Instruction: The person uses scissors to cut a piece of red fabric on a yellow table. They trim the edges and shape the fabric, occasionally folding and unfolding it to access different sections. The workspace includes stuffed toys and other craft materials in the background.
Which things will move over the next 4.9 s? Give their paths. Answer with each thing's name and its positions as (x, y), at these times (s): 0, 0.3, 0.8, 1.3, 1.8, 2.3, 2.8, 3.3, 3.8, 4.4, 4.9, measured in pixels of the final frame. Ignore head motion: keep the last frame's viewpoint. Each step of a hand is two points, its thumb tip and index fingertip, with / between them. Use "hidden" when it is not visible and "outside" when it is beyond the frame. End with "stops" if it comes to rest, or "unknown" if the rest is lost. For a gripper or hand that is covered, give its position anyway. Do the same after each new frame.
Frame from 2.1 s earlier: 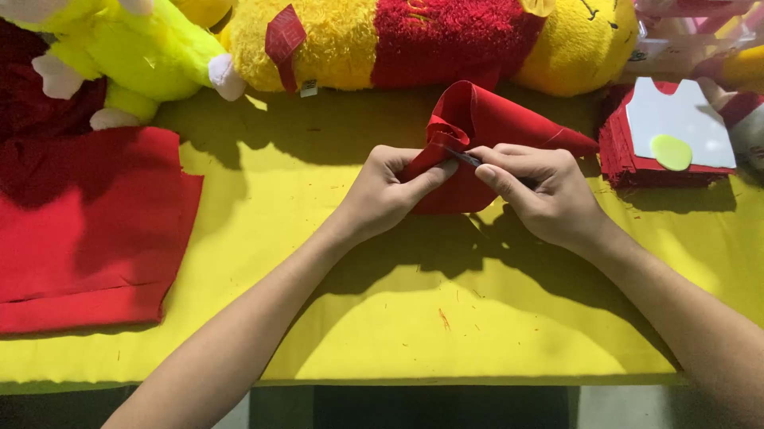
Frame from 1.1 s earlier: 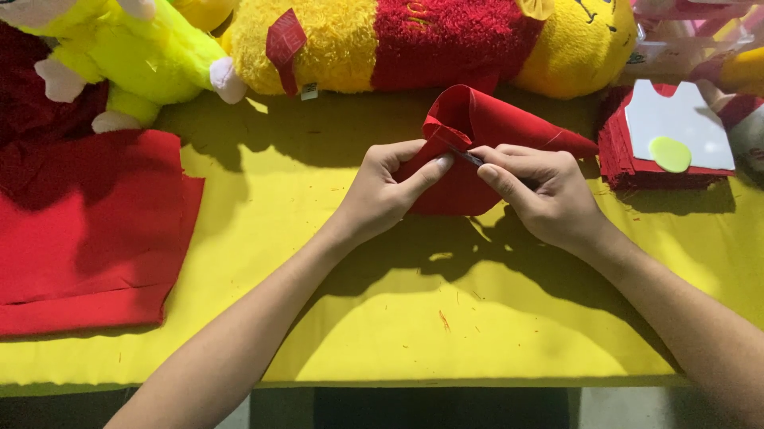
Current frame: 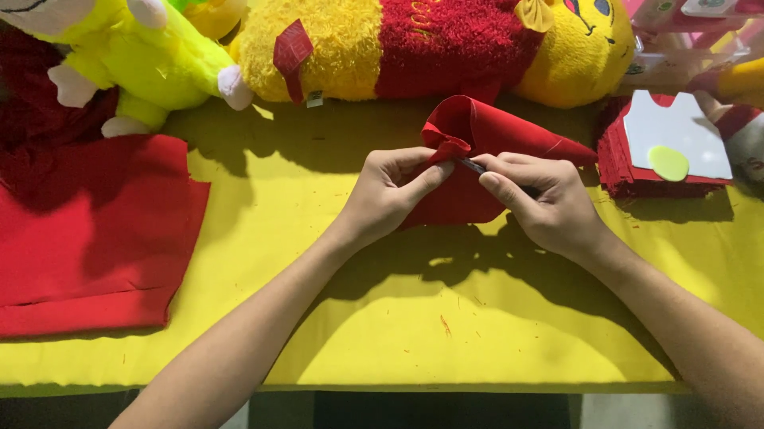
red fabric with chalk markings: (487, 138) (487, 138) (486, 139) (485, 140) (486, 141) (485, 142) (485, 145) (486, 143) (496, 136) (714, 162) (714, 162)
small red fabric cutout: hidden hidden hidden hidden hidden hidden hidden hidden (449, 187) (468, 169) (545, 179)
thread snips scissors: (475, 167) (475, 169) (475, 170) (474, 171) (473, 169) (471, 171) (469, 171) (473, 165) (504, 205) (515, 197) (515, 197)
yellow-green tailor's chalk: (668, 163) (668, 163) (668, 163) (668, 163) (668, 163) (668, 163) (668, 163) (668, 163) (668, 163) (668, 163) (687, 166)
left hand: (453, 166)/(466, 159) (452, 167)/(466, 159) (452, 163)/(468, 170) (454, 165)/(473, 171) (456, 169)/(476, 172) (457, 176)/(475, 184) (459, 174)/(470, 195) (452, 173)/(464, 184) (430, 144)/(440, 142) (448, 162)/(423, 84) (529, 140)/(562, 134)
right hand: (485, 174)/(465, 157) (486, 176)/(466, 161) (484, 179)/(464, 164) (483, 179)/(463, 165) (483, 178)/(464, 163) (481, 177)/(460, 162) (477, 177)/(457, 164) (481, 170)/(461, 162) (490, 159)/(461, 172) (503, 160)/(490, 163) (657, 158)/(650, 166)

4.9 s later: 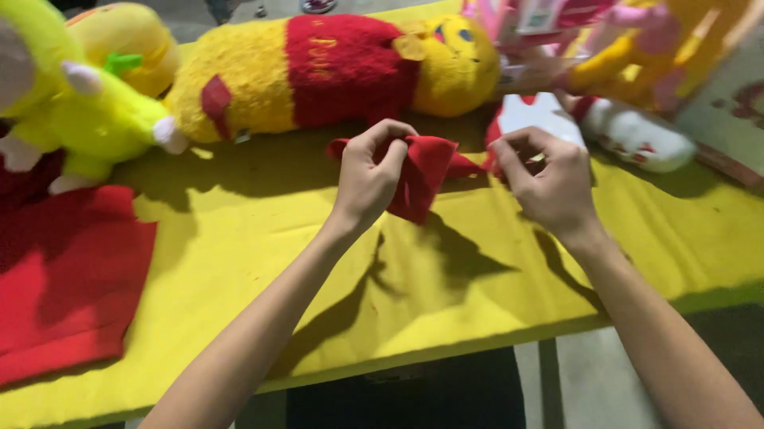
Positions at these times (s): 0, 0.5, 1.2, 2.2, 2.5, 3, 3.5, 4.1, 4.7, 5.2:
small red fabric cutout: (420, 174) (551, 158) (548, 144) (574, 115) (566, 110) (563, 103) (556, 104) (548, 96) (548, 96) hidden
white shirt-shaped template: (535, 117) (548, 122) (559, 111) (421, 192) (421, 192) (421, 192) (421, 192) (421, 192) (481, 130) (542, 118)
yellow-green tailor's chalk: (523, 145) (544, 145) (551, 137) (437, 223) (437, 223) (437, 223) (437, 223) (437, 223) (530, 130) (557, 121)
left hand: (400, 145)/(423, 136) (532, 166)/(525, 140) (541, 152)/(527, 135) (533, 101)/(546, 28) (525, 151)/(528, 126) (525, 143)/(518, 111) (517, 146)/(512, 122) (416, 164)/(412, 141) (430, 133)/(430, 101) (532, 162)/(525, 114)
right hand: (495, 143)/(494, 150) (553, 148)/(576, 129) (561, 137)/(587, 107) (565, 104)/(574, 89) (563, 112)/(569, 99) (565, 109)/(550, 96) (545, 124)/(545, 119) (446, 202)/(454, 172) (501, 133)/(512, 142) (526, 120)/(580, 121)

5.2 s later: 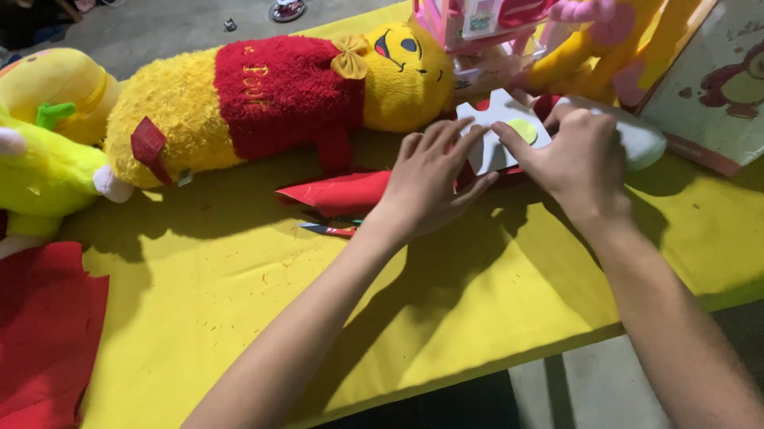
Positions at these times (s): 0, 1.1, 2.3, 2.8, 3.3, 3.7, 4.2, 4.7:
red fabric with chalk markings: (344, 193) (270, 200) (311, 207) (300, 209) (268, 208) (266, 203) (305, 188) (333, 263)
thread snips scissors: (332, 226) (332, 226) (332, 226) (292, 237) (256, 246) (332, 167) (294, 188) (287, 207)
left hand: (497, 176)/(488, 124) (260, 176)/(265, 180) (299, 206)/(283, 148) (282, 189)/(278, 151) (250, 183)/(239, 149) (249, 179)/(235, 149) (245, 192)/(228, 136) (286, 240)/(304, 184)
right hand: (491, 129)/(549, 126) (322, 197)/(312, 166) (343, 163)/(337, 142) (326, 219)/(314, 177) (346, 245)/(337, 214) (396, 169)/(385, 173) (349, 178)/(356, 184) (345, 218)/(349, 230)

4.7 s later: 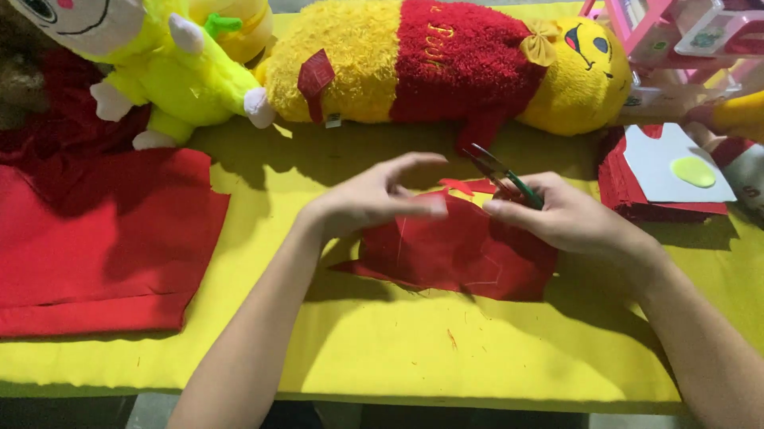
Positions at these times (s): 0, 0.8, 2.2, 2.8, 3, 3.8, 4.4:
thread snips scissors: (506, 179) (504, 183) (488, 187) (485, 194) (482, 197) (479, 199) (475, 199)
left hand: (441, 213)/(446, 162) (435, 214)/(435, 215) (439, 200)/(443, 190) stops
right hand: (485, 208)/(478, 221) (521, 206)/(483, 177) (499, 221)/(487, 189) (495, 223)/(480, 196) (493, 223)/(478, 197) (491, 221)/(477, 204) (488, 221)/(475, 207)

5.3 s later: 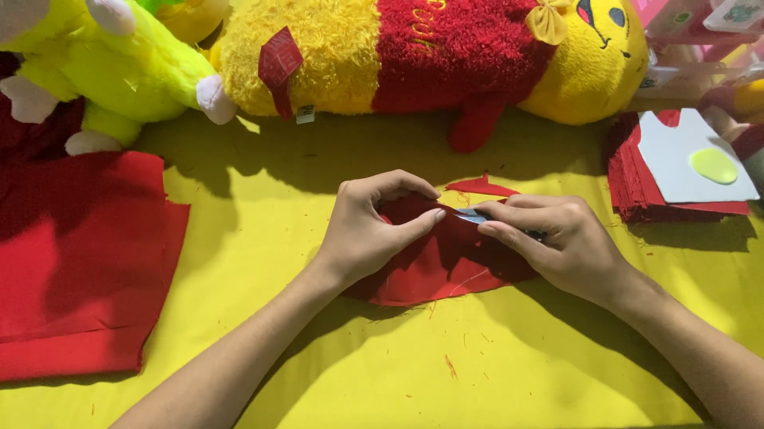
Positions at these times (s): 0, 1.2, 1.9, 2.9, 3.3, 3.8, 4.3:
thread snips scissors: (477, 217) (478, 218) (481, 216) (480, 212) (479, 208) (503, 188) (516, 211)
left hand: (444, 213)/(439, 202) (445, 213)/(438, 200) (447, 212)/(440, 198) (451, 214)/(444, 199) (454, 214)/(453, 191) (446, 208)/(444, 186) (443, 205)/(452, 183)
right hand: (488, 232)/(475, 212) (487, 231)/(476, 211) (485, 228)/(473, 207) (484, 223)/(471, 204) (487, 217)/(470, 197) (511, 193)/(493, 183) (490, 220)/(487, 170)

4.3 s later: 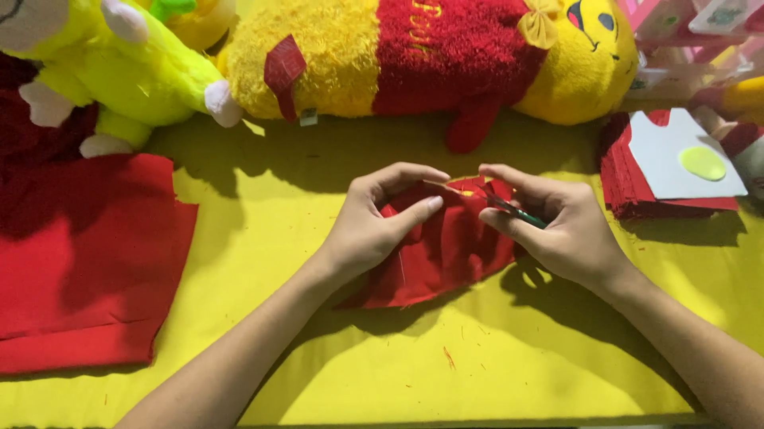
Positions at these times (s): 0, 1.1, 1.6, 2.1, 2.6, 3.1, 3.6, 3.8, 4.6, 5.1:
red fabric with chalk markings: (442, 247) (422, 208) (476, 214) (504, 271) (459, 164) (453, 207) (440, 228) (432, 222) (416, 212) (426, 213)
thread snips scissors: (511, 209) (558, 151) (546, 168) (519, 196) (551, 170) (535, 182) (520, 194) (523, 186) (481, 206) (483, 205)
left hand: (441, 203)/(448, 181) (379, 162)/(375, 157) (452, 212)/(432, 164) (477, 249)/(485, 195) (432, 201)/(436, 164) (460, 201)/(453, 194) (456, 191)/(445, 176) (454, 179)/(435, 160) (438, 183)/(409, 147) (453, 200)/(417, 155)
right hand: (486, 217)/(483, 170) (540, 154)/(520, 141) (502, 178)/(511, 190) (523, 224)/(519, 211) (532, 171)/(543, 185) (503, 194)/(517, 214) (487, 206)/(485, 211) (491, 199)/(488, 199) (499, 206)/(514, 246) (498, 207)/(518, 246)

